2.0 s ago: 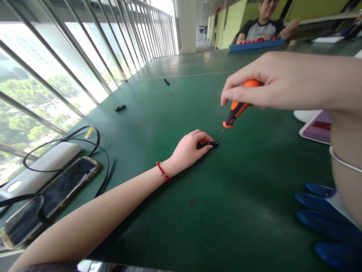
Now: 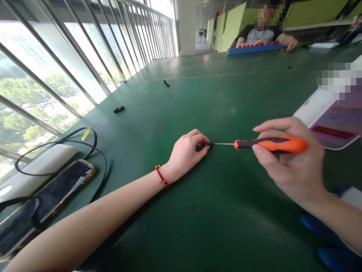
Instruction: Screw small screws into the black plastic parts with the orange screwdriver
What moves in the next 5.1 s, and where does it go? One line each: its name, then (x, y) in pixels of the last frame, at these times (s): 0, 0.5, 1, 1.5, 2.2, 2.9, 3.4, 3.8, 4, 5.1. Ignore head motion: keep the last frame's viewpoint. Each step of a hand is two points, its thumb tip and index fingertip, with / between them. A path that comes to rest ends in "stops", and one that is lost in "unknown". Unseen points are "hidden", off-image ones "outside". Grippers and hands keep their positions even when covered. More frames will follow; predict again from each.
orange and black screwdriver: (263, 144) (256, 153) (254, 150) (253, 151) (249, 159) (249, 157) (247, 157) (247, 155) (246, 160) (246, 164)
right hand: (250, 146)/(256, 137) (245, 149)/(249, 136) (245, 149)/(247, 140) (243, 151)/(250, 135) (239, 158)/(235, 160) (241, 157)/(236, 159) (239, 157)/(237, 154) (236, 157)/(238, 149) (235, 160)/(239, 144) (235, 163)/(242, 139)

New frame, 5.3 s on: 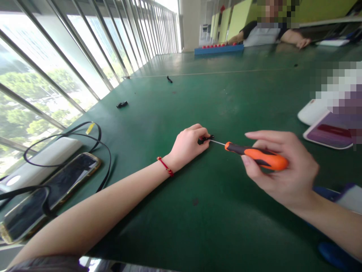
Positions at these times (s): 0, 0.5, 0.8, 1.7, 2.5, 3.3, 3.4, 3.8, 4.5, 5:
orange and black screwdriver: (251, 153) (250, 161) (251, 158) (274, 152) (227, 124) (218, 137) stops
left hand: (207, 141)/(209, 142) (207, 141)/(209, 141) (206, 141)/(211, 138) (206, 141)/(210, 140) (210, 139)/(210, 139) (211, 141)/(212, 141) stops
right hand: (241, 158)/(247, 139) (237, 161)/(246, 133) (237, 157)/(238, 155) (255, 151)/(256, 146) (226, 132)/(219, 128) (220, 144)/(215, 139) (220, 144)/(215, 139) (219, 143)/(216, 140) stops

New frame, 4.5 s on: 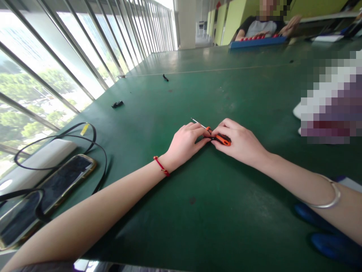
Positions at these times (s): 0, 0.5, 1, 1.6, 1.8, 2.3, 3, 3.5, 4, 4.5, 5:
orange and black screwdriver: (215, 135) (216, 135) (214, 134) (265, 68) (242, 100) (247, 101) stops
small black plastic part: (204, 138) (205, 138) (206, 145) (205, 142) (200, 139) (122, 115) (113, 125) stops
left hand: (210, 140)/(209, 140) (209, 140)/(209, 138) (209, 147)/(209, 147) (207, 144)/(208, 145) (203, 140)/(205, 140) (129, 118)/(123, 119) (112, 120)/(106, 122) (114, 123)/(107, 125) stops
right hand: (214, 141)/(213, 138) (215, 139)/(212, 138) (219, 144)/(213, 130) (254, 56)/(267, 66) (232, 91)/(246, 96) (239, 93)/(249, 98) (239, 93)/(249, 95) (238, 92)/(248, 96) (236, 92)/(247, 96) (238, 92)/(247, 96) (232, 99)/(246, 102)

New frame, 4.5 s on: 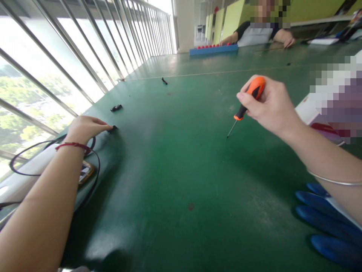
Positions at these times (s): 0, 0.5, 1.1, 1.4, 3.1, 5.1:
orange and black screwdriver: (245, 105) (246, 107) (258, 99) (246, 110) (238, 106) hidden
small black plastic part: (113, 128) (113, 129) (212, 144) stops
left hand: (112, 129)/(106, 129) (113, 129)/(108, 128) (213, 146)/(215, 146) (214, 147)/(216, 147) stops
right hand: (236, 97)/(245, 101) (230, 104)/(244, 107) (246, 85)/(254, 96) (234, 100)/(245, 108) (231, 85)/(236, 97) unknown

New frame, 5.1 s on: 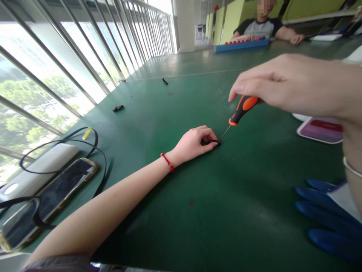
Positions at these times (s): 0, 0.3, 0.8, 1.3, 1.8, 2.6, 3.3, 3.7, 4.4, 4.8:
orange and black screwdriver: hidden (240, 105) (236, 107) (232, 105) (236, 107) (236, 108) (234, 106) stops
small black plastic part: (211, 141) (211, 142) (210, 141) (209, 141) (209, 141) (205, 139) (205, 137) stops
left hand: (216, 144)/(216, 144) (216, 144)/(216, 144) (213, 144)/(212, 143) (212, 143)/(212, 143) (212, 143)/(211, 143) (208, 143)/(210, 141) (210, 141)/(210, 140) (212, 140)/(210, 137) (214, 139)/(210, 138) (214, 138)/(210, 138)

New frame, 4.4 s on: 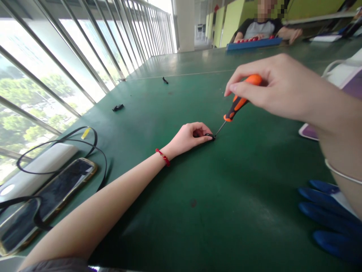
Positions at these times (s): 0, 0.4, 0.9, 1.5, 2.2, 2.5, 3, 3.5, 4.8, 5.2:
orange and black screwdriver: (237, 104) (238, 104) (238, 105) (238, 106) (238, 106) (238, 106) (230, 112) (233, 100) (232, 102) (230, 102)

